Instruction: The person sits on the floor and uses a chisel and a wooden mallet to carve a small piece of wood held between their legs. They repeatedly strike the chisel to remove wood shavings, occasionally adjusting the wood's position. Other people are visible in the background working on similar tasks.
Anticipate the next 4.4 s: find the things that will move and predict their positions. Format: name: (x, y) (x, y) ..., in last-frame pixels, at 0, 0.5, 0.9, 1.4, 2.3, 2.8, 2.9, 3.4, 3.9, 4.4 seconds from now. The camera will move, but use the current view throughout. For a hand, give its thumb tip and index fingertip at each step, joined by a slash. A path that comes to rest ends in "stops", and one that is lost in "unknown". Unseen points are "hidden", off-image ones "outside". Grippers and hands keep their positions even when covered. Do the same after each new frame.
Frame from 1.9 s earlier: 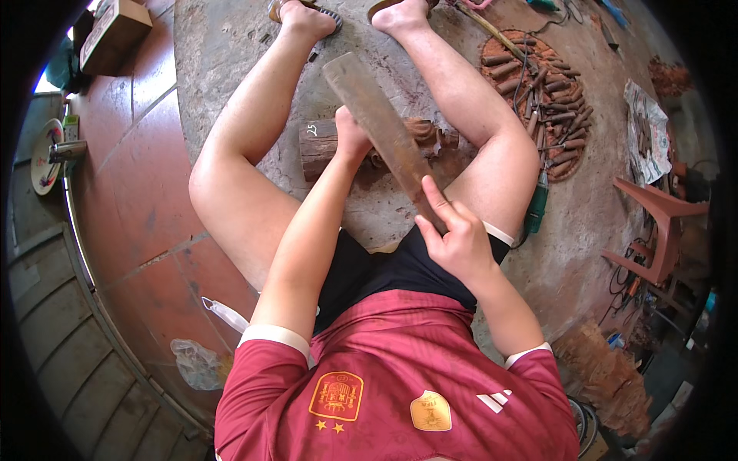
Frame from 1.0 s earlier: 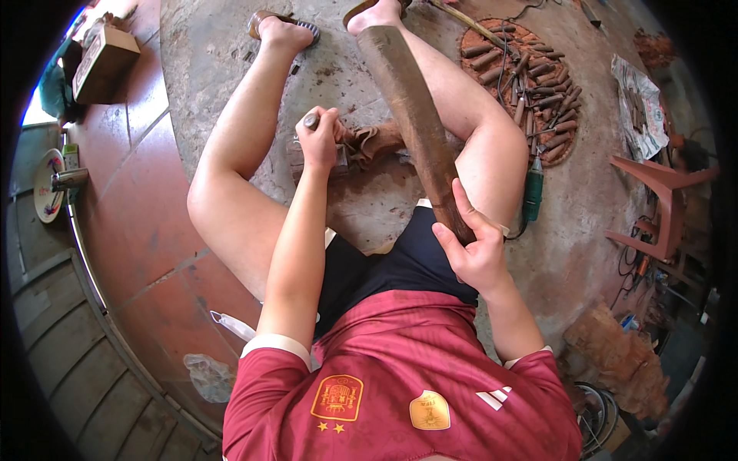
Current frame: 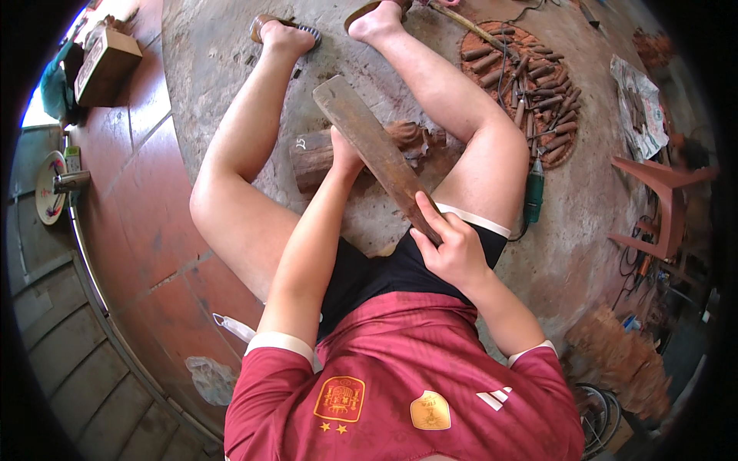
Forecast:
flat wooden mallet: (378, 153) (411, 145) (412, 148) (408, 149) (377, 135) (373, 132) (368, 135) (391, 130) (424, 129) (416, 141)
wooden-handled chisel: (318, 124) (311, 127) (353, 118) (354, 121) (337, 123) (336, 129) (336, 129) (335, 130) (327, 134) (329, 133)
left hand: (372, 126)/(370, 124) (334, 115)/(330, 130) (370, 121)/(363, 111) (367, 118)/(364, 116) (360, 124)/(361, 122) (371, 121)/(362, 121) (367, 121)/(360, 124) (358, 122)/(350, 131) (352, 121)/(341, 137) (355, 120)/(348, 133)
right hand: (417, 235)/(420, 194) (434, 236)/(449, 192) (435, 242)/(453, 197) (434, 247)/(450, 200) (416, 218)/(418, 170) (418, 223)/(423, 177) (417, 226)/(414, 181) (430, 219)/(437, 164) (446, 226)/(461, 175) (440, 233)/(454, 183)

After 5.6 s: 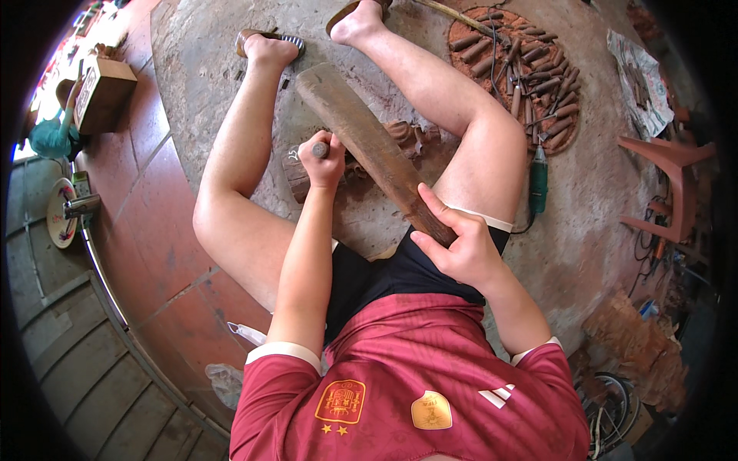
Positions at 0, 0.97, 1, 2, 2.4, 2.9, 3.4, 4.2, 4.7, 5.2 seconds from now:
flat wooden mallet: (377, 152) (371, 134) (372, 135) (357, 146) (359, 148) (360, 150) (374, 147) (388, 151) (398, 156) (414, 143)
wooden-handled chisel: (321, 150) (318, 138) (316, 140) (315, 151) (318, 152) (313, 148) (307, 143) (313, 127) (316, 118) (312, 138)
left hand: (338, 132)/(335, 145) (332, 121)/(332, 137) (332, 123)/(333, 139) (324, 135)/(329, 145) (325, 140)/(328, 147) (351, 123)/(353, 123) (323, 124)/(325, 143) (355, 100)/(355, 100) (332, 108)/(332, 126) (332, 119)/(330, 139)
right hand: (419, 237)/(424, 181) (422, 225)/(424, 171) (423, 225)/(424, 171) (415, 236)/(412, 181) (416, 242)/(413, 187) (417, 247)/(417, 191) (427, 246)/(429, 191) (434, 246)/(439, 197) (442, 252)/(449, 202) (444, 240)/(454, 191)

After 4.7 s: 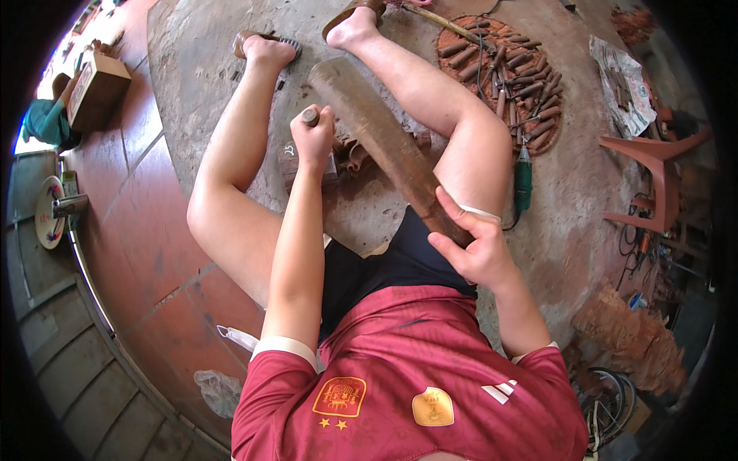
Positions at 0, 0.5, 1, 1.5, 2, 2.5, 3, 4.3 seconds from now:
flat wooden mallet: (393, 149) (408, 136) (390, 141) (377, 151) (361, 124) (359, 142) (389, 124) (411, 152)
wooden-handled chisel: (310, 118) (307, 136) (306, 138) (309, 131) (330, 120) (336, 129) (342, 138) (321, 128)
left hand: (326, 108)/(326, 125) (326, 118)/(324, 137) (324, 120)/(324, 141) (326, 119)/(328, 131) (345, 115)/(345, 114) (350, 123)/(351, 121) (358, 127)/(349, 138) (341, 126)/(336, 128)
right hand: (437, 239)/(442, 190) (438, 227)/(445, 181) (428, 231)/(433, 182) (418, 228)/(419, 179) (407, 191)/(403, 138) (411, 210)/(403, 165) (416, 198)/(421, 155) (416, 202)/(427, 163)

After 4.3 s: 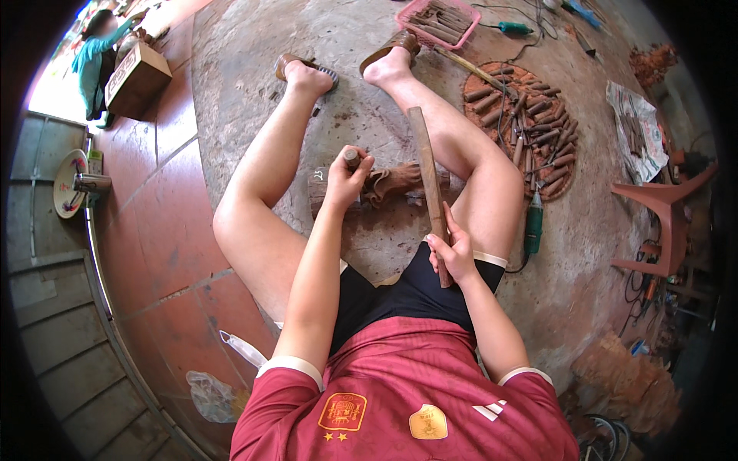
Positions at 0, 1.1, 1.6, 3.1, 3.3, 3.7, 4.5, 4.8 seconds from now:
flat wooden mallet: (431, 190) (384, 177) (373, 227) (380, 241) (379, 244) (368, 256) (384, 244) (377, 247)
wooden-handled chisel: (352, 158) (359, 174) hidden (344, 210) stops
left hand: (371, 158)/(365, 160) (373, 178)/(372, 161) (358, 184)/(355, 192) (351, 190)/(360, 200) stops
right hand: (431, 238)/(445, 202) (422, 257)/(429, 214) (427, 275)/(410, 254) (444, 282)/(414, 272) (447, 277)/(418, 265) (445, 285)/(416, 276) (446, 284)/(425, 268) (448, 281)/(420, 267)

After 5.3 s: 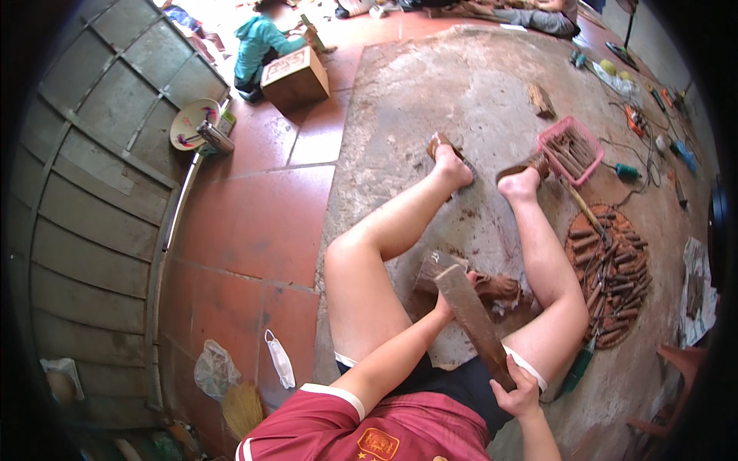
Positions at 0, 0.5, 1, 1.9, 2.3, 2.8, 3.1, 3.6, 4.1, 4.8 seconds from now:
flat wooden mallet: (474, 323) (533, 309) (514, 308) (516, 309) (514, 308) (510, 307) (510, 307) (497, 304) (489, 300) (491, 298)
wooden-handled chisel: (449, 282) (459, 271) (458, 271) (441, 252) (457, 258) (456, 264) (458, 263) (442, 262) (433, 255) (440, 259)
left hand: (473, 275)/(468, 286) (475, 264)/(469, 277) (474, 262)/(466, 274) (456, 248)/(456, 253) (470, 263)/(466, 260) (473, 262)/(470, 265) (476, 262)/(472, 265) (460, 260)/(459, 263) (451, 256)/(450, 256) (459, 258)/(457, 260)
right hand: (495, 382)/(509, 352) (511, 358)/(530, 333) (497, 358)/(518, 330) (497, 354)/(519, 328) (496, 355)/(517, 329) (494, 354)/(515, 327) (493, 354)/(514, 327) (482, 352)/(502, 328) (475, 354)/(496, 325) (478, 350)/(501, 322)

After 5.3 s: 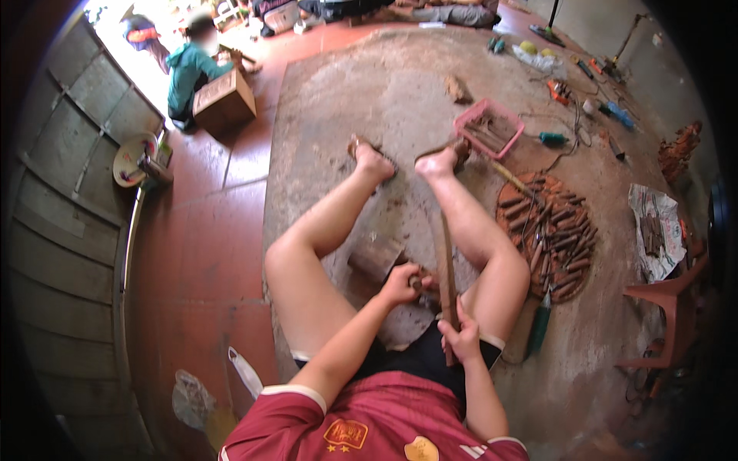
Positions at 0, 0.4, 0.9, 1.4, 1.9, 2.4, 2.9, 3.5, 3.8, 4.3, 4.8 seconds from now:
flat wooden mallet: (447, 282) (448, 280) (436, 279) (423, 302) (423, 299) (441, 285) stops
wooden-handled chisel: (415, 284) (372, 250) (397, 264) (402, 272) (408, 280) (414, 288) (407, 288) (418, 286) (431, 284) (415, 276) (394, 261)
left hand: (429, 280)/(420, 279) (389, 243)/(388, 255) (413, 259)/(404, 267) (426, 276)/(414, 280) (425, 287)/(419, 282) (422, 285)/(419, 280) (421, 283)/(412, 283) (427, 281)/(420, 280) (432, 286)/(432, 280) (423, 270)/(419, 271) (408, 256)/(402, 263)
right hand: (440, 324)/(456, 296) (442, 324)/(458, 297) (436, 335)/(453, 303) (464, 346)/(456, 321) (454, 354)/(456, 329) (453, 345)/(466, 315) (433, 322)/(451, 297) (440, 322)/(455, 297) (444, 321)/(458, 295) (435, 325)/(452, 299) (431, 323)/(449, 298)

